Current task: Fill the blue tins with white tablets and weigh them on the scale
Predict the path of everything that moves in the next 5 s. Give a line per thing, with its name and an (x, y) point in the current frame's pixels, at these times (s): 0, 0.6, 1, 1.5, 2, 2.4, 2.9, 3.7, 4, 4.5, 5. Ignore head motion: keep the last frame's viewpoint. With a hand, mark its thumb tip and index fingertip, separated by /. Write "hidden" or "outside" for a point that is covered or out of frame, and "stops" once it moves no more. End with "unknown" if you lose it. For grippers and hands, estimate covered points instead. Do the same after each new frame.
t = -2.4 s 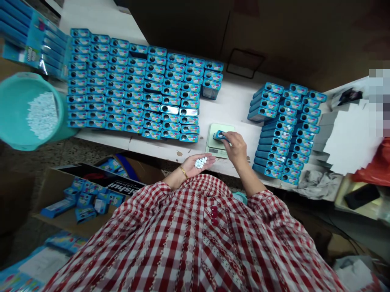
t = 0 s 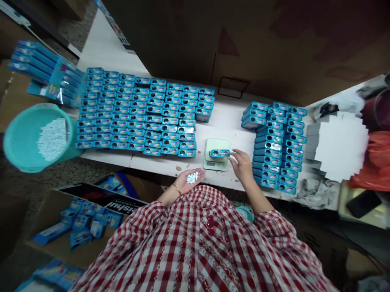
blue tin: (219, 153) (220, 154) (220, 154) (217, 155) (222, 154) (224, 155) (230, 155) (220, 152) stops
handful of white tablets: (193, 178) (190, 178) (190, 175) (205, 158) (209, 157) (212, 156) (216, 154) (191, 173) (190, 177) (192, 176) (200, 165)
left hand: (196, 172)/(201, 169) (191, 170)/(196, 170) (190, 167)/(195, 167) (209, 148)/(212, 148) (214, 147)/(218, 147) (217, 147)/(221, 146) (219, 146)/(221, 147) (192, 166)/(194, 167) (191, 169)/(194, 169) (192, 168)/(196, 168) (200, 158)/(203, 157)
right hand: (228, 158)/(228, 154) (227, 162)/(231, 153) (222, 159)/(224, 148) (221, 161)/(211, 155) (222, 164)/(212, 158) (227, 164)/(218, 157) (234, 163)/(226, 154) (225, 160)/(231, 149) (238, 173)/(239, 169) (234, 167)/(237, 161) (224, 157)/(223, 149)

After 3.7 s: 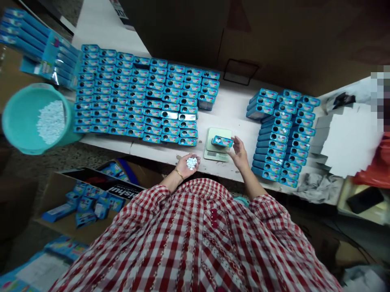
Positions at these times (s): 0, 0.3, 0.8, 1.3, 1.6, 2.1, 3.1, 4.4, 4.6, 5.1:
handful of white tablets: (192, 162) (191, 166) (192, 165) (201, 155) (208, 147) (214, 143) (183, 168) (205, 164) (207, 162) (193, 162)
left hand: (193, 155)/(195, 156) (191, 158)/(194, 157) (193, 157)/(197, 157) (201, 147)/(205, 146) (211, 138)/(215, 137) (214, 136)/(216, 136) (183, 162)/(184, 161) (208, 157)/(209, 158) (211, 153)/(212, 154) (194, 154)/(197, 153)
right hand: (228, 151)/(234, 139) (240, 164)/(241, 160) (236, 158)/(240, 152) (226, 146)/(225, 139) (220, 154)/(209, 148) (235, 146)/(233, 138) (233, 113)/(230, 114) (209, 160)/(206, 157) (213, 154)/(211, 152) (242, 154)/(241, 151)

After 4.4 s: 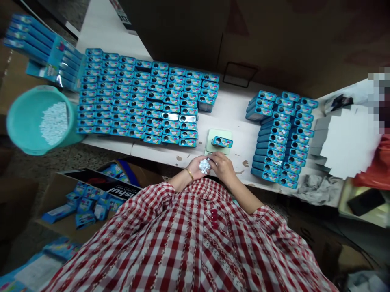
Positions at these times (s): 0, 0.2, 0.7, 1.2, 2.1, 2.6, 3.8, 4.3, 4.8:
blue tin: (222, 143) (222, 143) (222, 143) (220, 142) (206, 108) stops
blue tin: (262, 112) (262, 112) (262, 112) (262, 112) (253, 114) (222, 142) (222, 142) (222, 145) (224, 145)
handful of white tablets: (205, 165) (207, 162) (192, 162) (186, 163) (184, 160) (190, 162) (186, 159) (56, 122) hidden
left hand: (208, 157)/(208, 158) (211, 154)/(212, 154) (194, 154)/(197, 154) (187, 156)/(190, 155) (186, 153)/(188, 151) (192, 154)/(194, 153) (187, 151)/(189, 150) (40, 120)/(46, 110) (115, 122)/(124, 120)
right hand: (208, 160)/(205, 157) (213, 154)/(210, 153) (241, 154)/(240, 151) (224, 147)/(226, 136) (255, 119)/(253, 120) (229, 146)/(229, 140) (226, 149)/(229, 137) (226, 148)/(229, 143) unknown

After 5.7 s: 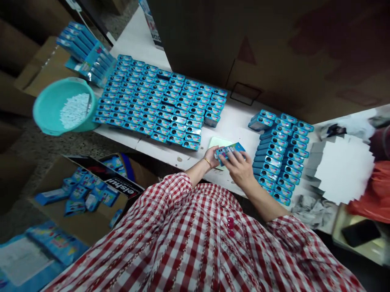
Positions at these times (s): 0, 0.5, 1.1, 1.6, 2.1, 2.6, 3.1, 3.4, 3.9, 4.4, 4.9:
blue tin: (229, 152) (226, 150) (222, 151) (222, 151) (222, 151) (222, 151) (222, 151) (219, 138) (210, 125) stops
blue tin: (264, 122) (264, 122) (264, 122) (264, 122) (264, 122) (264, 122) (264, 122) (264, 122) (260, 123) (222, 149) (222, 151)
small handful of white tablets: hidden (197, 160) (194, 175) (193, 177) (196, 173) (195, 171) (193, 169) (188, 167) (185, 165) (195, 166) (193, 166)
left hand: (219, 147)/(223, 147) (201, 153)/(205, 153) (198, 166)/(206, 166) (199, 169)/(205, 168) (200, 167)/(206, 167) (198, 165)/(204, 164) (195, 163)/(199, 162) (190, 162)/(192, 162) (187, 161)/(189, 160) (196, 161)/(199, 160) (195, 161)/(198, 159)
right hand: (228, 162)/(220, 156) (227, 153)/(231, 149) (197, 177)/(195, 174) (198, 180)/(195, 179) (217, 157)/(213, 156) (235, 149)/(231, 148) (229, 158)/(234, 148) (220, 142)/(220, 133) (253, 123)/(252, 120) (226, 151)/(223, 150) (233, 161)/(235, 154)

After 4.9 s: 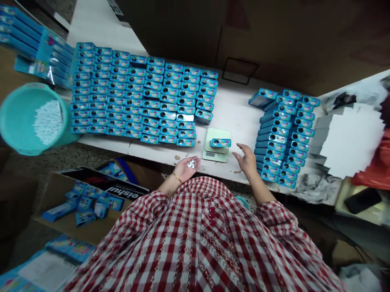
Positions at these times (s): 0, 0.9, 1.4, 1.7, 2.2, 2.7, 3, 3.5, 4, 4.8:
small handful of white tablets: (191, 164) (203, 149) (206, 148) (208, 147) (199, 152) (192, 169) (196, 173) (199, 169) (198, 160) (198, 171)
left hand: (193, 159)/(196, 157) (203, 140)/(209, 139) (210, 139)/(215, 138) (212, 139)/(215, 138) (199, 145)/(202, 145) (193, 163)/(197, 161) (199, 166)/(205, 164) (200, 163)/(205, 162) (199, 154)/(204, 151) (200, 165)/(203, 165)
right hand: (234, 152)/(236, 144) (217, 153)/(208, 148) (217, 159)/(203, 154) (223, 155)/(212, 149) (225, 146)/(229, 139) (227, 167)/(225, 163) (201, 176)/(198, 171) (206, 169)/(202, 166) (219, 144)/(215, 141) (207, 175)/(203, 172)

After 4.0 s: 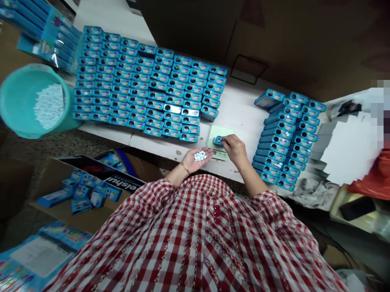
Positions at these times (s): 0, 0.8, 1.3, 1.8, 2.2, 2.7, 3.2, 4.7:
blue tin: (222, 141) (222, 141) (224, 139) (208, 122) stops
blue tin: (272, 97) (272, 97) (272, 97) (272, 97) (272, 97) (272, 99) (243, 144) (240, 146)
pale green digital scale: (219, 143) (219, 143) (219, 143) (235, 138) (235, 144) (236, 150) stops
small handful of white tablets: (200, 156) (199, 167) (201, 160) (203, 154) (203, 160) (205, 163) (210, 161) (213, 152)
left hand: (202, 150)/(207, 148) (201, 162)/(205, 162) (210, 145)/(211, 144) (210, 148)/(210, 148) (210, 154)/(211, 154) (209, 157)/(211, 157) (213, 156)/(217, 157) (214, 145)/(219, 145)
right hand: (223, 141)/(219, 139) (209, 171)/(205, 168) (227, 144)/(226, 133) (216, 126)/(214, 119) (241, 133)/(239, 129) (273, 100)/(272, 91) (245, 148)/(241, 139) (241, 150)/(243, 142)

